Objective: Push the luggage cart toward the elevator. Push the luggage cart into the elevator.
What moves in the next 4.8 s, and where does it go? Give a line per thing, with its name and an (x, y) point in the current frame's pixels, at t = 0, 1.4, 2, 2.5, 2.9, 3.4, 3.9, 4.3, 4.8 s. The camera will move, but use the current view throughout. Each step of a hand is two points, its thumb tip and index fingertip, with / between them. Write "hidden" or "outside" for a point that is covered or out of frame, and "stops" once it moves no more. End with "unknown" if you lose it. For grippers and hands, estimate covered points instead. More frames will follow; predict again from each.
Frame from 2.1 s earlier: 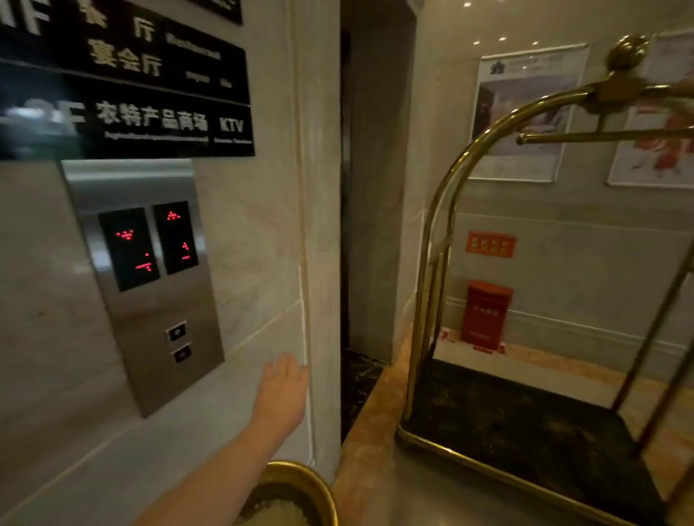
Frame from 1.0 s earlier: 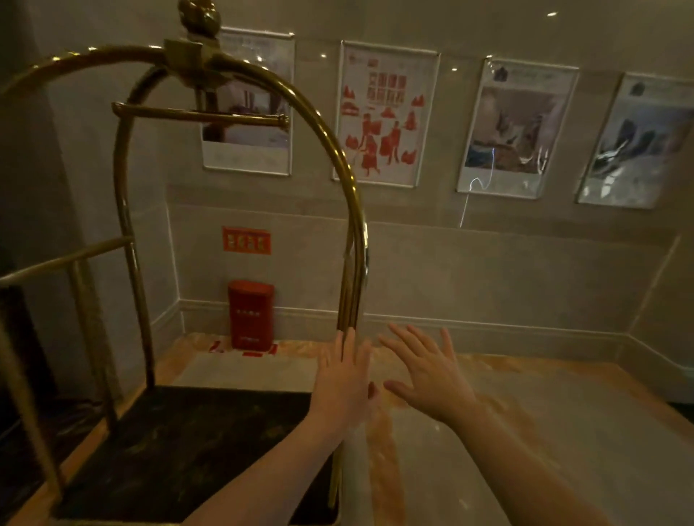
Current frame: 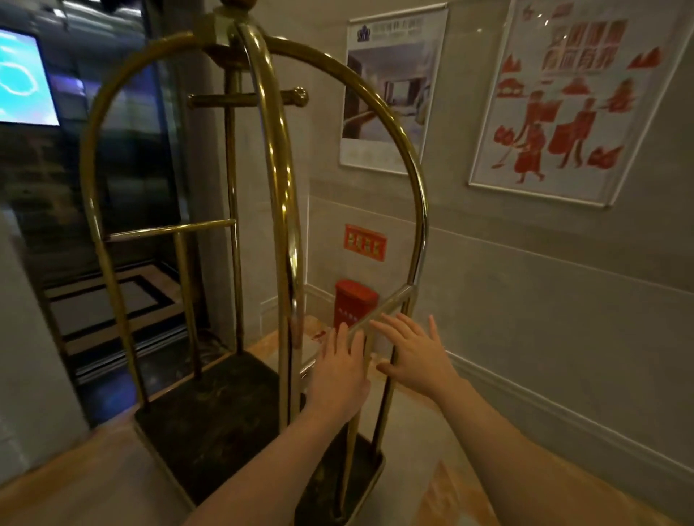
brass luggage cart: (260, 287) (233, 262) (193, 241) (162, 229) (145, 222) (132, 212) (117, 204) (107, 199) (96, 195)
left hand: (366, 369)/(361, 323) (282, 317)/(277, 303) (230, 283)/(227, 271) (189, 251)/(185, 248) (165, 251)/(162, 241) (142, 233)/(139, 225) (121, 219)/(121, 213) (110, 211)/(110, 206) (96, 201)/(95, 197)
right hand: (374, 359)/(372, 316) (332, 280)/(326, 279) (273, 254)/(271, 251) (233, 238)/(229, 236) (211, 230)/(206, 228) (187, 219)/(185, 217) (167, 208)/(166, 206) (152, 204)/(151, 202) (140, 197)/(138, 196)

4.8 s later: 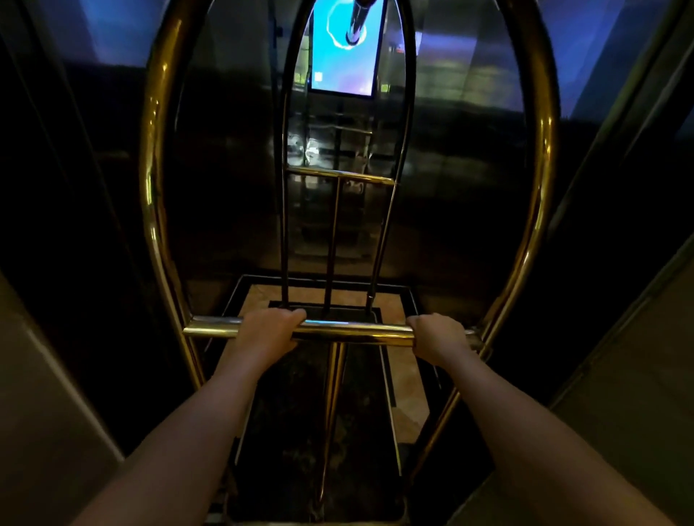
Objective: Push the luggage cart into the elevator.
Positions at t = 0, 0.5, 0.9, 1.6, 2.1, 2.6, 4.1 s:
brass luggage cart: (338, 260) (341, 224) (335, 210) (342, 200) (343, 202) (338, 204) (339, 184)
left hand: (296, 339)/(299, 326) (303, 288)/(308, 276) (307, 261)/(310, 253) (310, 256)/(311, 246) (308, 261)/(312, 249) (293, 206)/(288, 193) (244, 132)/(230, 136)
right hand: (412, 342)/(407, 336) (399, 294)/(396, 287) (388, 265)/(387, 261) (386, 258)/(385, 253) (387, 263)/(386, 256) (395, 274)/(390, 260) (450, 159)/(456, 162)

